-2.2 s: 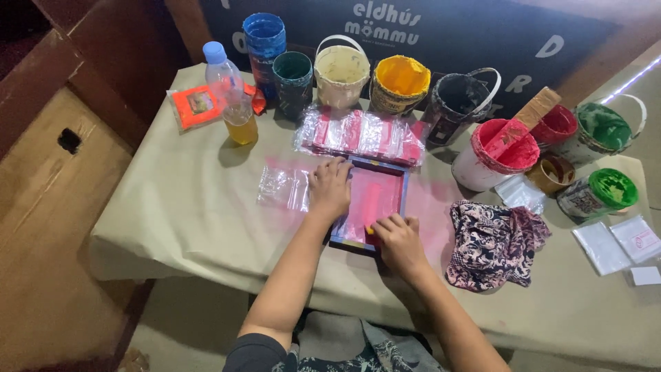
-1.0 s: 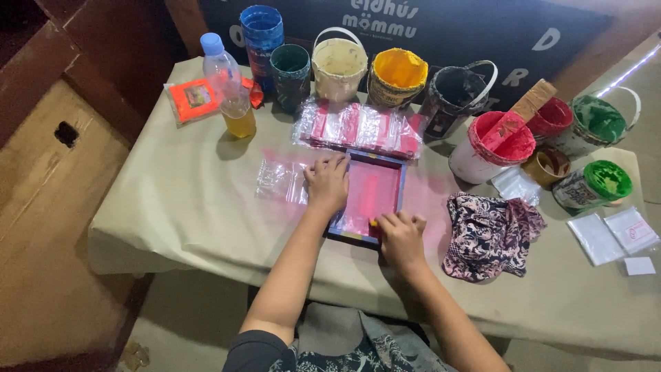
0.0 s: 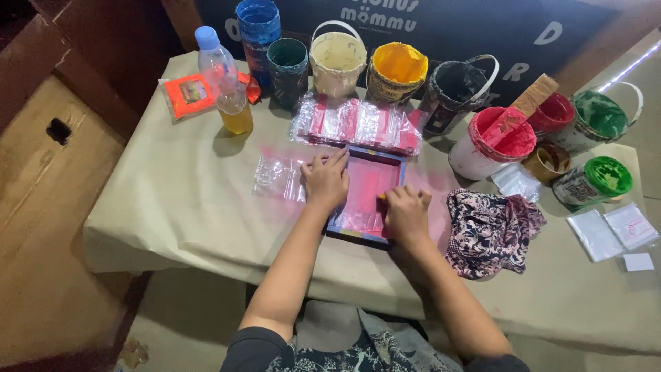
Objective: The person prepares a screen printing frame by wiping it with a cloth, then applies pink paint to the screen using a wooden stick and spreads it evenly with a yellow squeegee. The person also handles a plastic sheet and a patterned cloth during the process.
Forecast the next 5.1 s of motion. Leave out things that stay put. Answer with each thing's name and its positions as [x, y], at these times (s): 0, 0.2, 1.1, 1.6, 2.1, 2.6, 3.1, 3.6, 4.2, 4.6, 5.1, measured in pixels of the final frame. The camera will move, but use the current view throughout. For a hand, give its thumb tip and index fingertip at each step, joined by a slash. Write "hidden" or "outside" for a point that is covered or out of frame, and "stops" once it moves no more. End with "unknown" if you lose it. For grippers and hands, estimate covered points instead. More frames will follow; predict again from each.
yellow squeegee: [384, 196] [378, 219] [373, 173] [367, 214] [389, 167] [373, 216] [381, 170] [370, 219] [366, 171] [360, 207] [361, 235]
right hand: [391, 203]/[386, 200] [388, 228]/[382, 221] [375, 180]/[375, 178] [371, 224]/[366, 220] [395, 173]/[391, 171] [383, 227]/[374, 218] [384, 174]/[382, 173] [379, 230]/[372, 218] [368, 174]/[367, 171] [370, 215]/[365, 207] [370, 236]/[365, 230]

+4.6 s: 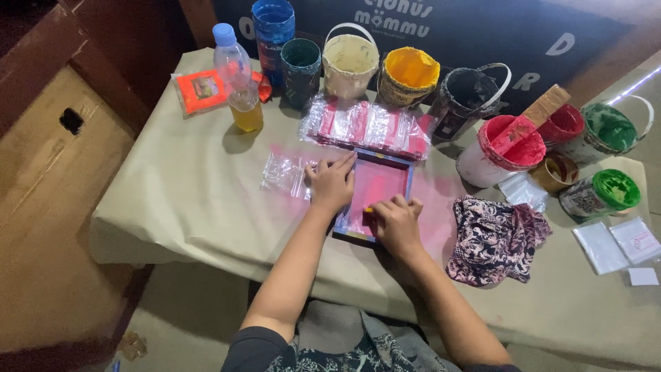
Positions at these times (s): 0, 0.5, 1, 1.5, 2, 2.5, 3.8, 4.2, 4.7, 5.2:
blue screen printing frame: [372, 198] [372, 198] [373, 200] [372, 200] [371, 200] [376, 199] [379, 196] [381, 196] [379, 194] [351, 194]
yellow squeegee: [371, 210] [372, 235] [352, 233] stops
clear plastic sheet: [286, 175] [286, 175] [286, 175] [316, 183] [331, 186] [338, 189] stops
left hand: [351, 173]/[356, 157] [352, 173]/[356, 157] [350, 169]/[349, 159] [306, 166]/[305, 166] [334, 178]/[334, 175] [335, 181]/[337, 177] [333, 179]/[333, 173] [334, 179]/[334, 171] [333, 178]/[335, 169] [325, 157]/[326, 151]
right hand: [375, 219]/[371, 210] [375, 239]/[370, 234] [404, 184]/[411, 182] [399, 202]/[403, 204] [396, 201]/[404, 200] [401, 200]/[407, 196] [401, 197]/[406, 195] [404, 197]/[405, 195] [403, 194]/[406, 188] [381, 193]/[385, 187]

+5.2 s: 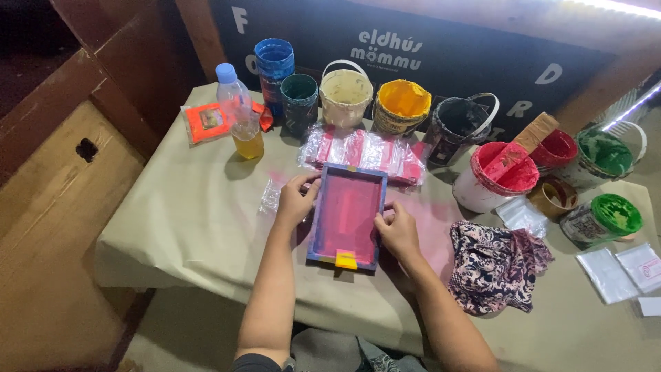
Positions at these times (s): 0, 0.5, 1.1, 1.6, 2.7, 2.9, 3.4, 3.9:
clear plastic sheet: [337, 213] [341, 211] [347, 213] [344, 213] [343, 215] [343, 215] [344, 215] [352, 216]
left hand: [321, 181]/[322, 176] [320, 190]/[314, 178] [320, 192]/[315, 182] stops
right hand: [378, 217]/[381, 211] [394, 209]/[389, 203] [392, 215]/[387, 209] [388, 213]/[382, 206] [386, 215]/[377, 205] [385, 215]/[377, 206] [386, 215]/[378, 206] [394, 212]/[389, 206]

